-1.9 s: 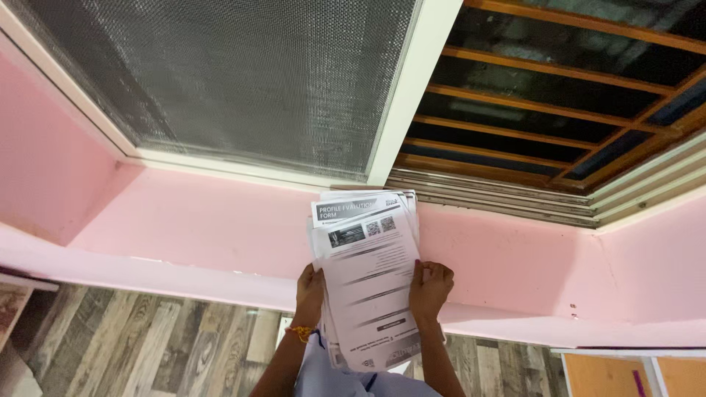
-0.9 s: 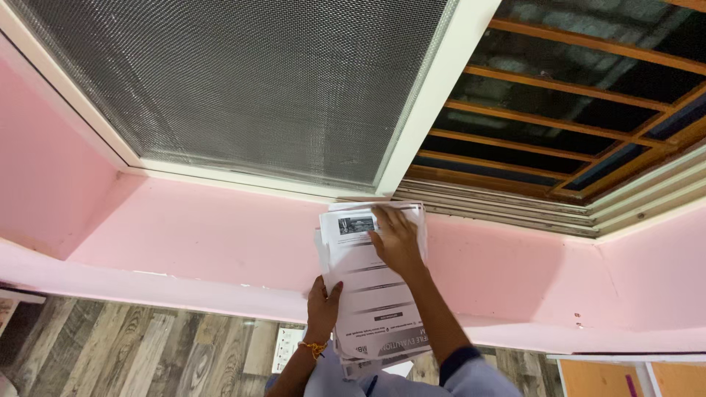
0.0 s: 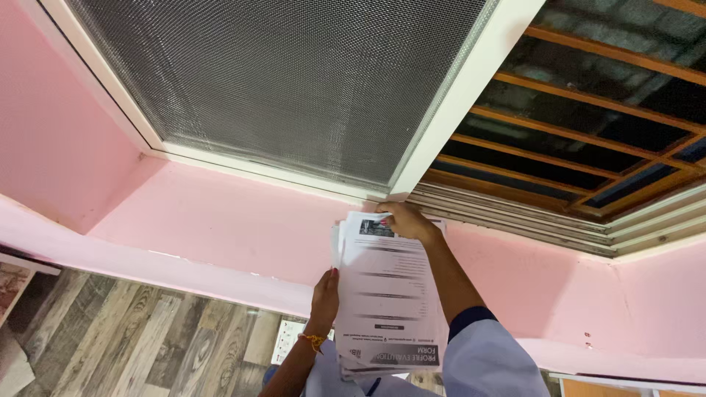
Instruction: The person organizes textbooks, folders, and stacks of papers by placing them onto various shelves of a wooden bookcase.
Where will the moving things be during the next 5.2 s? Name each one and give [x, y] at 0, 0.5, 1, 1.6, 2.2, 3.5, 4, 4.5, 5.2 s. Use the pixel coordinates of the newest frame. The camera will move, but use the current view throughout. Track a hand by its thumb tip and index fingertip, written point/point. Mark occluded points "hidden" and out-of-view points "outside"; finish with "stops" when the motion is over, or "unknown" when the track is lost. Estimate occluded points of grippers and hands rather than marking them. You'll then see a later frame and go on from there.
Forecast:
stack of printed forms: [388, 293] [389, 295] [389, 292] [399, 274] [423, 251] outside outside outside outside
left hand: [338, 272]/[344, 270] [338, 266]/[345, 262] [351, 269]/[345, 262] [354, 259]/[350, 248] [379, 229]/[382, 222] outside outside outside outside
right hand: [383, 220]/[377, 213] [384, 227]/[375, 221] [388, 228]/[396, 209] [424, 267]/[442, 249] [464, 278]/[467, 274] outside outside outside outside

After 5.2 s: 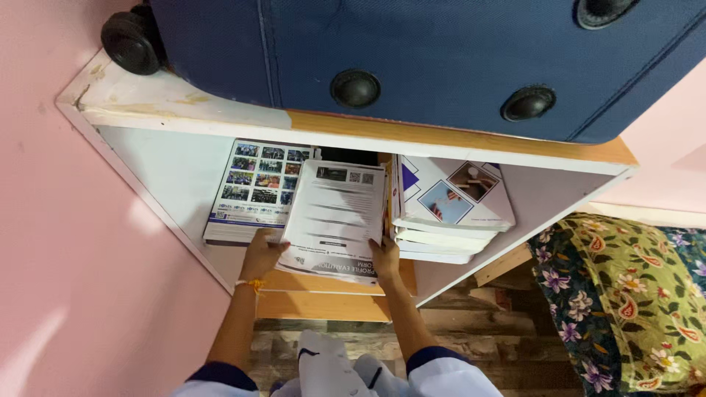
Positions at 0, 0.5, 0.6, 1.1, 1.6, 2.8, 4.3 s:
stack of printed forms: [335, 218] [330, 190] [330, 184] [333, 174] [330, 171] [352, 182] hidden
left hand: [290, 242]/[279, 231] [289, 226]/[284, 220] [291, 216]/[284, 211] [298, 202]/[294, 196] [295, 205]/[292, 196] outside outside
right hand: [369, 239]/[370, 233] [367, 245]/[364, 243] [366, 233]/[363, 235] [369, 225]/[376, 227] [372, 220]/[378, 223] [297, 348]/[298, 346] outside

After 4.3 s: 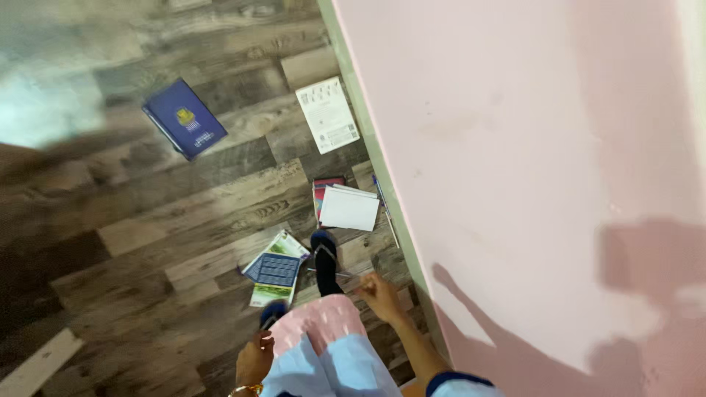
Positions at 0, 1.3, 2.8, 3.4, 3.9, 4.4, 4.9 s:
blue booklets with orange stripe and white back: [350, 208] [359, 177] [308, 196] [310, 209] [307, 213] [296, 217] [273, 163]
blue and green booklets: [276, 270] [299, 214] [340, 182] [315, 186] [296, 200] [254, 219] [238, 163]
left hand: [275, 334]/[273, 327] [297, 230]/[300, 228] [300, 209]/[288, 207] [306, 211]/[307, 214] [299, 209]/[303, 206] [277, 224]/[276, 214] [248, 158]/[239, 156]
right hand: [357, 290]/[363, 282] [357, 181]/[362, 171] [316, 194]/[319, 180] [309, 197]/[308, 182] [306, 206]/[305, 189] [292, 218]/[292, 198] [269, 162]/[272, 146]

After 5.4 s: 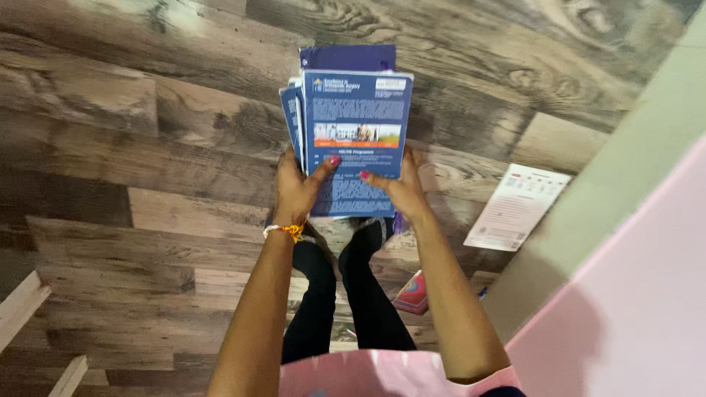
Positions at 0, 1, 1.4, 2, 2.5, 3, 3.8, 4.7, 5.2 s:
blue booklets with orange stripe and white back: [355, 143] [387, 212] [472, 227] [473, 206] [468, 241] [454, 223] [393, 157] [404, 178] [409, 344]
blue and green booklets: [292, 119] [335, 194] [424, 203] [431, 179] [439, 195] [414, 184] [363, 139] [354, 130] [533, 122]
purple book with yellow crest: [349, 61] [392, 150] [450, 165] [456, 142] [484, 155] hidden hidden hidden hidden
white brochure with building picture: [516, 207] [516, 207] [516, 207] [516, 207] [516, 207] [516, 207] [476, 101] [644, 139] outside
left hand: [335, 158]/[321, 142] [378, 226]/[359, 211] [460, 244]/[436, 226] [471, 222]/[429, 189] [443, 212]/[438, 199] [448, 247]/[440, 230] [398, 177]/[385, 165] [397, 206]/[376, 179] [471, 294]/[455, 250]
right hand: [361, 177]/[382, 144] [402, 240]/[413, 205] [475, 259]/[480, 242] [475, 227]/[492, 212] [455, 272]/[463, 260] [494, 246]/[472, 228] [470, 138]/[517, 116] [584, 245]/[622, 217] outside

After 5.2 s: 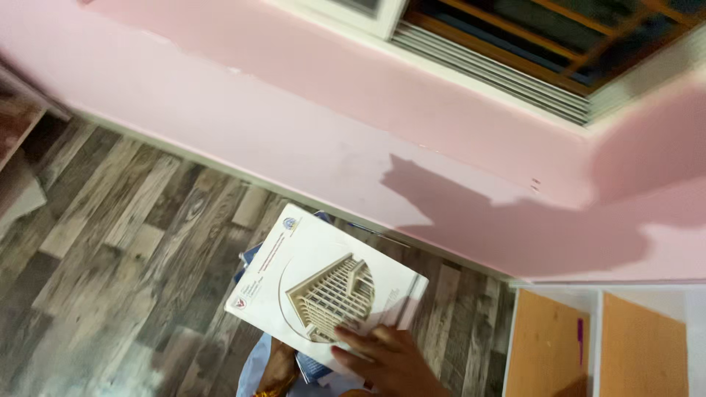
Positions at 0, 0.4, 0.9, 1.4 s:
blue booklets with orange stripe and white back: [313, 368] [441, 222] [625, 282] [686, 291]
blue and green booklets: [249, 256] [417, 230] [576, 267] [681, 262]
white brochure with building picture: [327, 289] [526, 325] outside outside
left hand: [305, 329]/[298, 310] [434, 313]/[428, 291] [580, 346]/[565, 321] [673, 323]/[667, 313]
right hand: [347, 384]/[341, 346] [582, 376]/[590, 360] outside outside

